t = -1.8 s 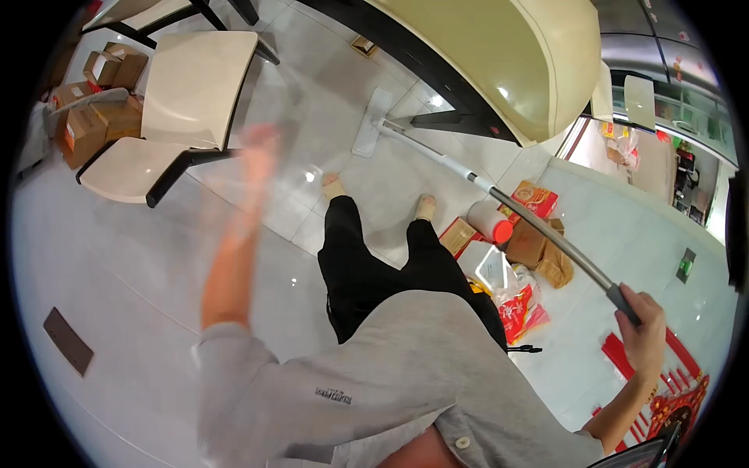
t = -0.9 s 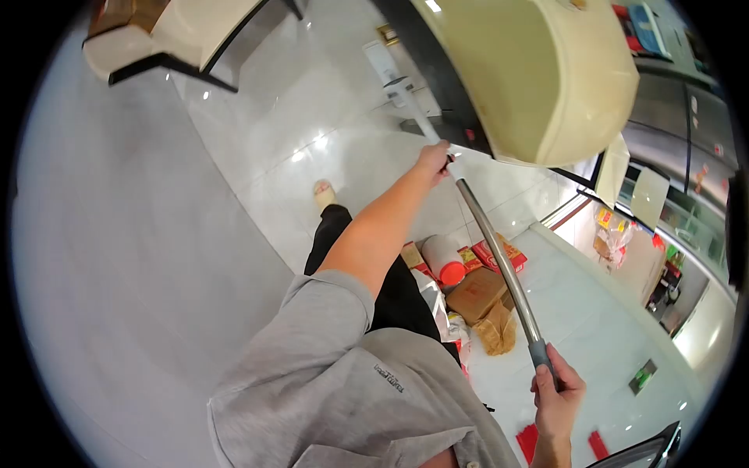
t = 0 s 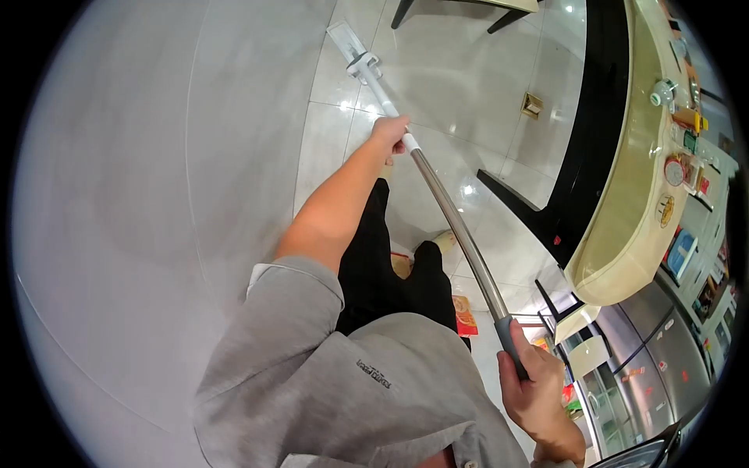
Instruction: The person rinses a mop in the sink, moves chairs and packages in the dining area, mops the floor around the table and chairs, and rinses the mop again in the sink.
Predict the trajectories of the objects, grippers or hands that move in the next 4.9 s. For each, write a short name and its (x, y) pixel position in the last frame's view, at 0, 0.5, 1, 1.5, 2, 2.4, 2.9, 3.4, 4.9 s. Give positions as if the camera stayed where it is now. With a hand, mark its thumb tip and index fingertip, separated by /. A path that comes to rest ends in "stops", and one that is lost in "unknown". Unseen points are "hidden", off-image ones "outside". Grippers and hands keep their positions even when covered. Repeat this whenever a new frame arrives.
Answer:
flat mop with white head and steel pole: (412, 145) (435, 286) (427, 319) (404, 318) (389, 302) (479, 312) (527, 326) (521, 275) (463, 290)
left hand: (407, 120)/(406, 131) (417, 231)/(421, 238) (408, 270)/(414, 276) (390, 269)/(399, 271) (376, 258)/(382, 255) (458, 272)/(460, 271) (518, 296)/(514, 296) (513, 237)/(507, 240) (450, 260)/(443, 259)
right hand: (510, 358)/(517, 324) (521, 405)/(517, 390) (521, 412)/(510, 401) (528, 419)/(511, 407) (487, 388)/(479, 371) (548, 388)/(546, 376) (570, 399)/(574, 388) (546, 366)/(552, 354) (528, 361)/(526, 351)

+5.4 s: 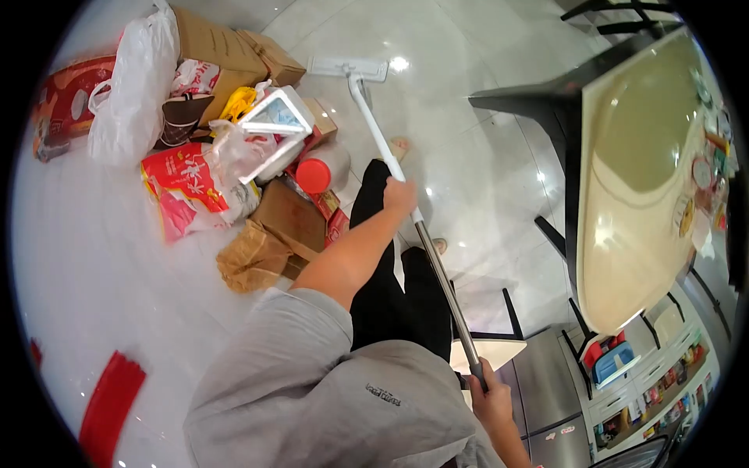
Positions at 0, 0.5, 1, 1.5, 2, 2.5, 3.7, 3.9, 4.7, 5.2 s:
flat mop with white head and steel pole: (417, 216) (483, 301) (441, 181) (481, 329) (506, 319) (519, 262) (451, 249) (459, 318) (462, 317) (441, 353)
left hand: (410, 180)/(398, 183) (473, 259)/(468, 263) (425, 142)/(422, 152) (483, 298)/(472, 297) (514, 293)/(504, 278) (525, 231)/(517, 221) (446, 208)/(433, 206) (455, 280)/(443, 276) (455, 273)/(447, 271) (437, 320)/(426, 313)
right hand: (474, 379)/(484, 359) (517, 427)/(530, 415) (486, 324)/(498, 310) (480, 432)/(487, 425) (478, 425)/(467, 424) (496, 388)/(487, 384) (476, 385)/(474, 381) (476, 432)/(480, 425) (470, 415)/(475, 404) (463, 448)/(466, 441)

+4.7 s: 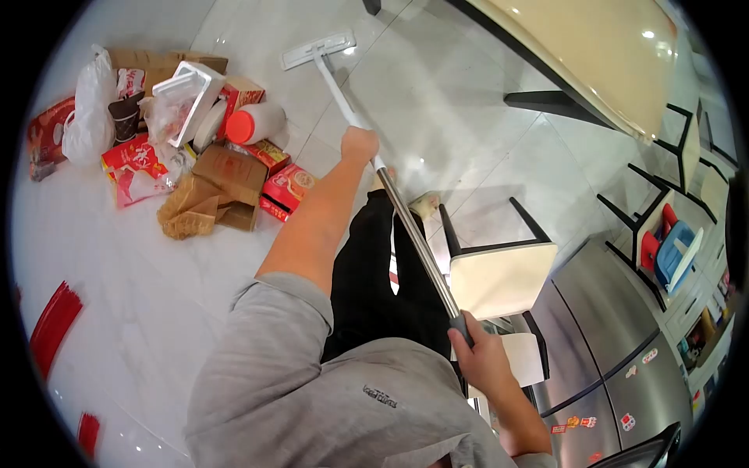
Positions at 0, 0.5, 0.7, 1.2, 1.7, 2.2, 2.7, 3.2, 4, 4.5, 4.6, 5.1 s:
flat mop with white head and steel pole: (378, 164) (375, 234) (378, 232) (407, 258) (478, 268) (428, 210) (503, 279) (488, 193) (498, 246) (496, 320) (492, 321) (456, 324)
left hand: (372, 133)/(367, 139) (373, 200)/(361, 202) (374, 198)/(363, 202) (396, 223)/(393, 228) (461, 230)/(458, 236) (409, 175)/(410, 183) (496, 240)/(485, 242) (479, 157)/(466, 160) (492, 205)/(478, 199) (489, 277)/(482, 285) (485, 274)/(478, 282) (428, 275)/(431, 285)
right hand: (455, 334)/(463, 313) (461, 407)/(467, 393) (467, 404)/(472, 389) (500, 394)/(509, 374) (562, 400)/(574, 382) (520, 344)/(529, 325) (535, 417)/(544, 406) (517, 342)/(524, 334) (495, 385)/(496, 379) (501, 446)/(509, 434) (503, 448)/(513, 435) (540, 421)/(546, 404)

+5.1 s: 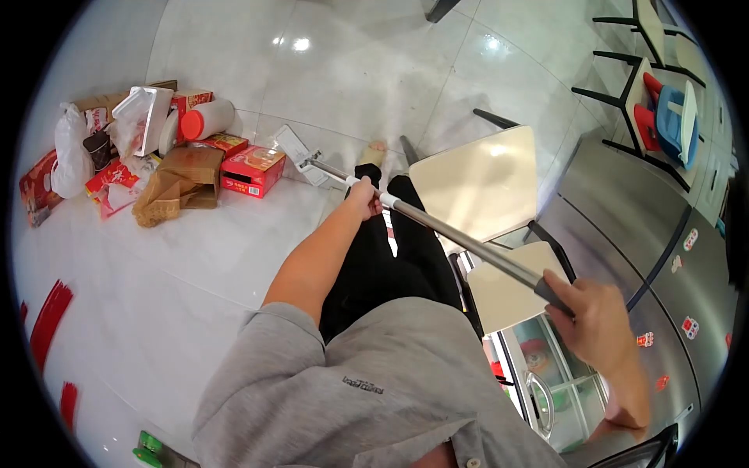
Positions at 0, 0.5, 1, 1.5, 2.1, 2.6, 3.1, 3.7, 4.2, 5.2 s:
flat mop with white head and steel pole: (389, 201) (531, 146) (578, 155) (566, 193) (583, 384) (522, 425) (517, 414) (474, 404) (453, 423) (373, 423)
left hand: (370, 180)/(377, 190) (497, 125)/(501, 130) (543, 122)/(542, 131) (499, 148)/(499, 158) (567, 298)/(565, 306) (573, 326)/(569, 331) (537, 362)/(534, 361) (485, 379)/(473, 368) (456, 419)/(450, 408) (357, 406)/(364, 403)
right hand: (557, 313)/(554, 276) (666, 303)/(673, 272) (665, 334)/(679, 304) (656, 352)/(673, 332) outside outside (505, 462)/(506, 441) (473, 426)/(492, 427) (451, 434)/(459, 428) (394, 440)/(393, 435)

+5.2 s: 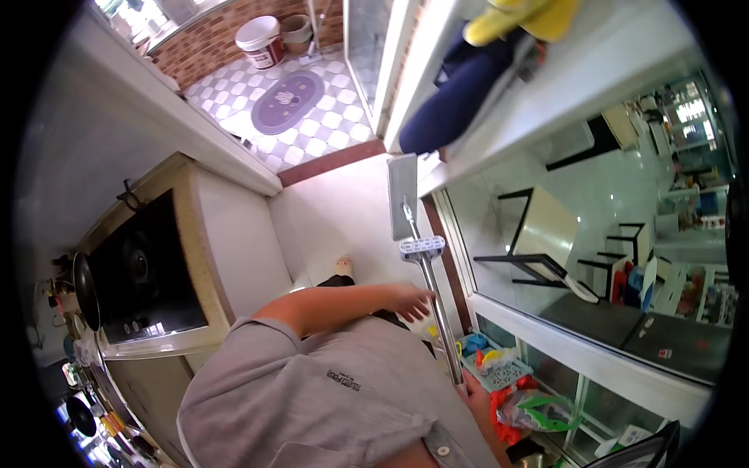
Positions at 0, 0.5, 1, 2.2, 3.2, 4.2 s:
flat mop with white head and steel pole: (445, 331) (355, 139) outside (150, 3) (92, 69) (69, 97)
left hand: (432, 294)/(426, 307) (244, 66)/(237, 70) outside (96, 47)/(102, 40) (69, 117)/(72, 112) (48, 137)/(50, 133)
right hand: (453, 388)/(466, 369) (379, 182)/(387, 166) (309, 3)/outside outside (97, 59)/(96, 60) (70, 90)/(70, 90)

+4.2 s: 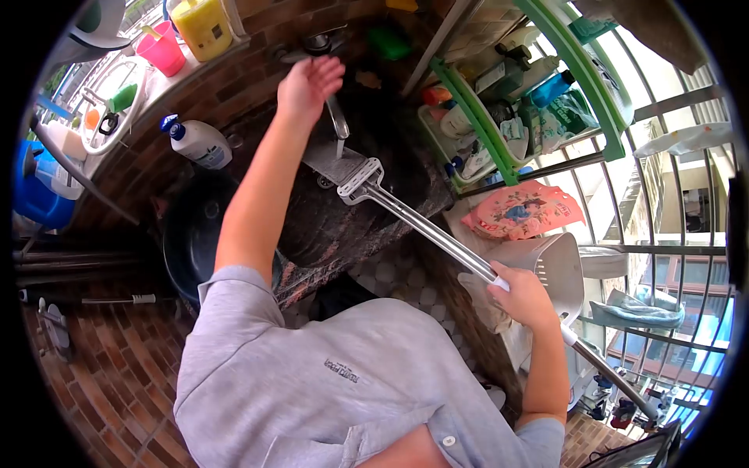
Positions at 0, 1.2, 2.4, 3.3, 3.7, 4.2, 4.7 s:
flat mop with white head and steel pole: (468, 260) (513, 310) (497, 263) (498, 271) (503, 285) (504, 290) (494, 317)
left hand: (308, 61)/(328, 58) (376, 190)/(395, 202) (347, 156)/(363, 147) (352, 162)/(366, 156) (351, 163)/(361, 159) (353, 160)/(369, 159) (333, 197)/(350, 191)
right hand: (494, 289)/(495, 264) (617, 410)/(598, 410) (678, 402)/(669, 410) (681, 409)/(673, 412) (667, 420)/(656, 421) (648, 429)/(638, 428) (668, 418)/(660, 422)

